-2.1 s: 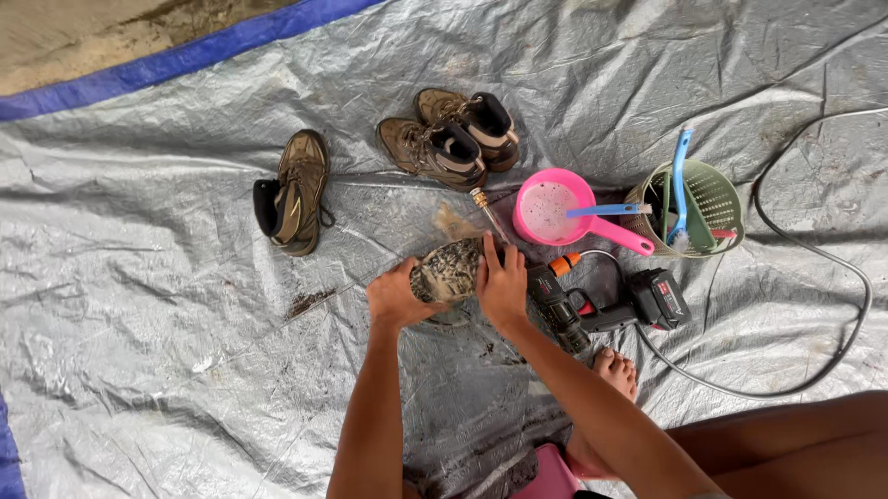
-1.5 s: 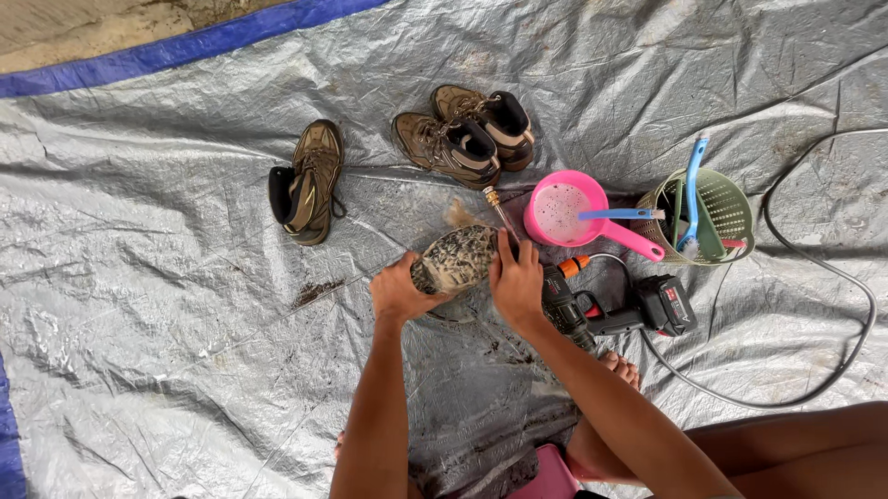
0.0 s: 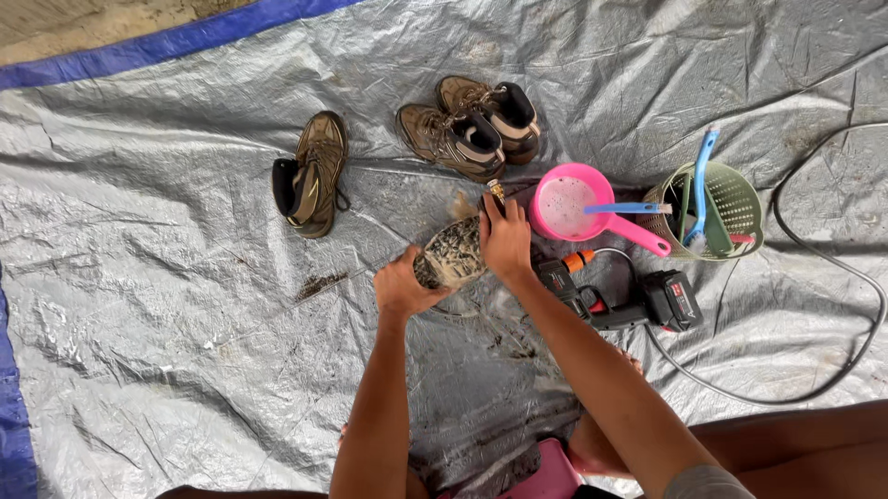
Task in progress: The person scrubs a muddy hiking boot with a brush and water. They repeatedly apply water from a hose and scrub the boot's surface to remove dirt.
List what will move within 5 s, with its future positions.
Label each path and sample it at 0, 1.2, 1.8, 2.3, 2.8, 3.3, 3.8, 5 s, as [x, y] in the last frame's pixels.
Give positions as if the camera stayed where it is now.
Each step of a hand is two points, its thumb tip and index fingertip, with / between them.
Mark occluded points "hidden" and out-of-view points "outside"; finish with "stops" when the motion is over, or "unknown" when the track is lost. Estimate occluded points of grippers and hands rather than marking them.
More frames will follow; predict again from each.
dark brown scrub brush: [493, 207] [489, 203] [495, 221] [497, 241] [495, 236] [491, 220] [483, 211] [492, 207]
right hand: [483, 211]/[487, 192] [477, 216]/[479, 195] [481, 229]/[485, 207] [486, 256]/[488, 226] [486, 250]/[487, 224] [481, 229]/[486, 207] [475, 225]/[475, 201] [481, 218]/[483, 195]

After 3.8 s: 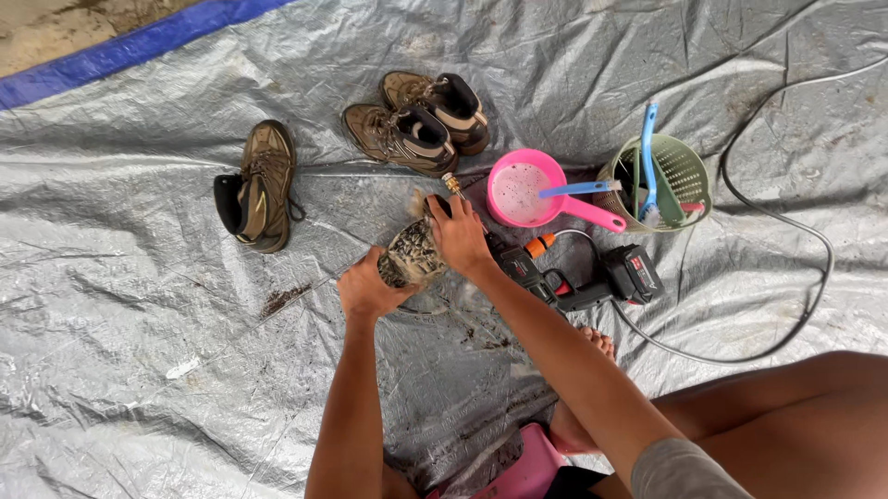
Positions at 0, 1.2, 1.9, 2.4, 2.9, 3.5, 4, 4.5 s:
dark brown scrub brush: [438, 207] [447, 202] [453, 212] [458, 207] [460, 207] [452, 214] [461, 233] [475, 241]
right hand: [432, 222]/[429, 197] [437, 214]/[436, 190] [446, 225]/[443, 199] [447, 221]/[450, 196] [451, 222]/[452, 197] [442, 227]/[444, 202] [450, 244]/[451, 220] [464, 254]/[465, 230]

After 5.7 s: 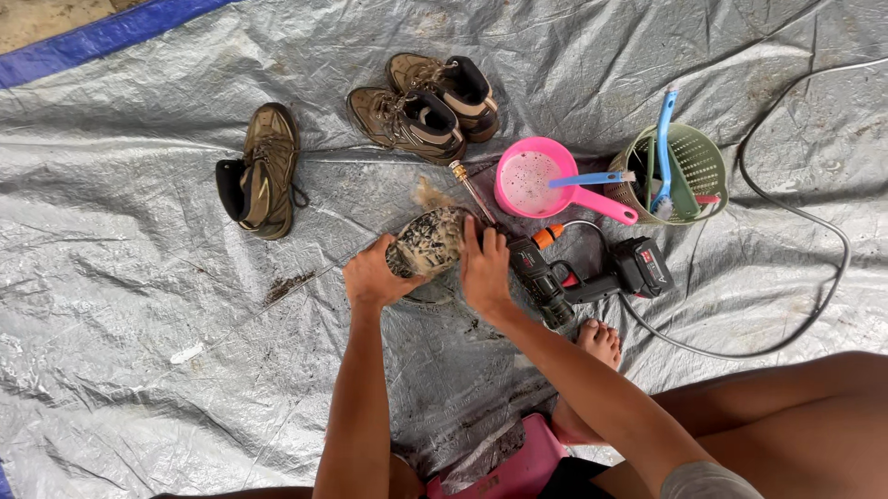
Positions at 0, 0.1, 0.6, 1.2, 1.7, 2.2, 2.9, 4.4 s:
dark brown scrub brush: [476, 230] [467, 221] [476, 231] [458, 230] [442, 239] [415, 238] [427, 257] [407, 218]
right hand: [465, 246]/[466, 220] [458, 230]/[460, 206] [466, 246]/[466, 219] [449, 244]/[448, 218] [435, 254]/[431, 229] [409, 253]/[403, 226] [425, 265]/[414, 245] [405, 231]/[395, 206]

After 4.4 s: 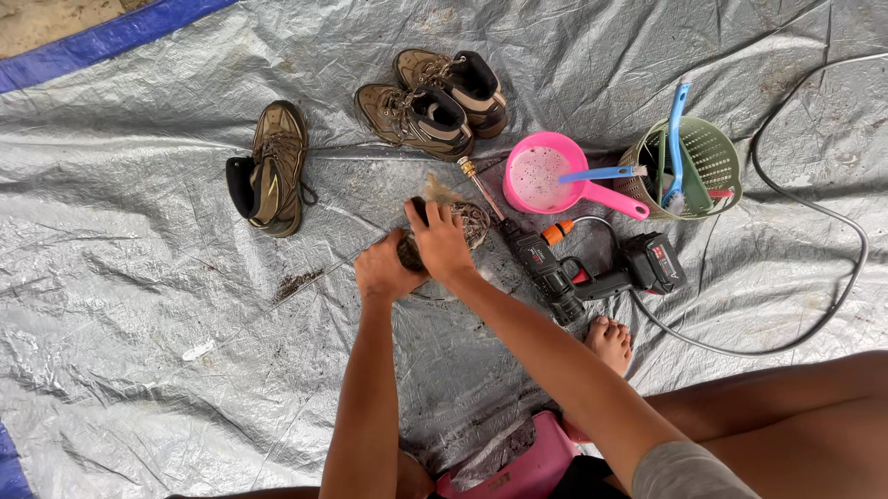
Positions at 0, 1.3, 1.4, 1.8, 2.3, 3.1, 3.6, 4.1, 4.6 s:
muddy brown hiking boot: [444, 233] [439, 235] [444, 232] [440, 233] [441, 233] [440, 234] [436, 237] [418, 224] [423, 245]
dark brown scrub brush: [418, 212] [440, 226] [446, 242] [437, 253] [439, 256] [445, 247] [447, 228] [441, 220] [435, 226]
left hand: [429, 273]/[405, 243] [434, 270]/[405, 240] [437, 273]/[406, 240] [435, 275]/[404, 243] [438, 273]/[407, 240] [439, 272]/[405, 236] [437, 273]/[406, 237] [450, 249]/[415, 264] [436, 298]/[422, 207]
right hand: [416, 225]/[406, 200] [441, 241]/[427, 214] [454, 254]/[437, 230] [451, 254]/[426, 246] [465, 260]/[431, 252] [462, 251]/[433, 239] [454, 235]/[436, 218] [442, 223]/[440, 199] [433, 232]/[423, 200]

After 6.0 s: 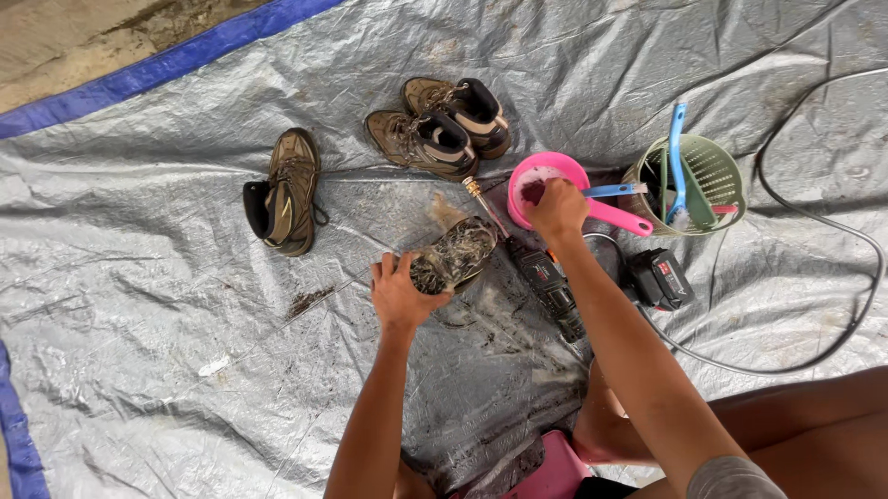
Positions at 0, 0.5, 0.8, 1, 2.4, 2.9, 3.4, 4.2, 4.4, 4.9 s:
muddy brown hiking boot: [452, 256] [445, 264] [446, 265] [445, 262] [443, 263] [434, 261] [431, 258] [438, 260] stops
dark brown scrub brush: [534, 191] [448, 237] [453, 225] [433, 251] [440, 267] [443, 266] [436, 268] [435, 262] [453, 236] [435, 251]
right hand: [528, 207]/[547, 198] [460, 247]/[439, 225] [461, 240]/[446, 225] [439, 256]/[421, 242] [448, 269]/[432, 259] [452, 268]/[432, 255] [460, 269]/[428, 260] [444, 263]/[428, 252] [465, 244]/[447, 230] [448, 258]/[427, 249]

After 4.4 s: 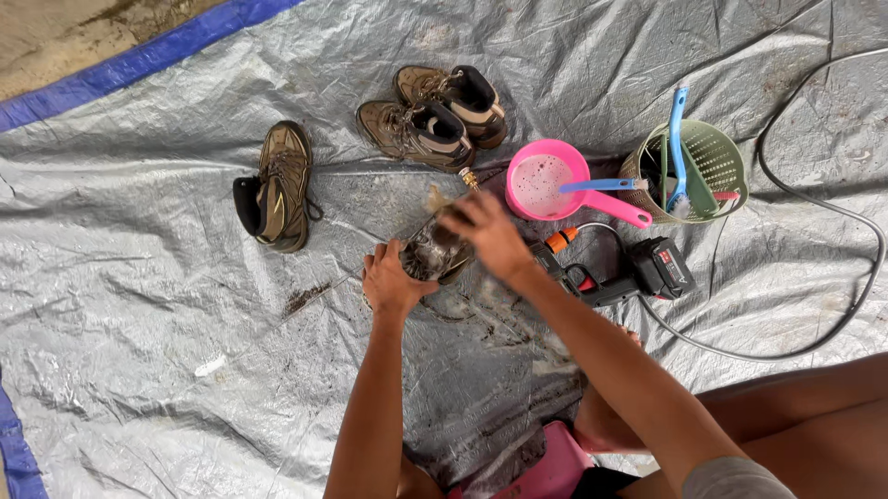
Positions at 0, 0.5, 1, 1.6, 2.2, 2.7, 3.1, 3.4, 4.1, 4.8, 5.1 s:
dark brown scrub brush: [450, 227] [432, 243] [435, 227] [438, 213] [444, 214] [450, 217] [455, 217] [449, 234] [456, 209] [429, 247] [453, 212]
right hand: [462, 235]/[444, 221] [445, 249]/[424, 241] [435, 231]/[422, 227] [455, 223]/[434, 214] [446, 225]/[434, 214] [454, 227]/[440, 218] [465, 219]/[448, 211] [457, 234]/[439, 230] [468, 218]/[451, 211] [442, 252]/[420, 249] [469, 221]/[446, 210]

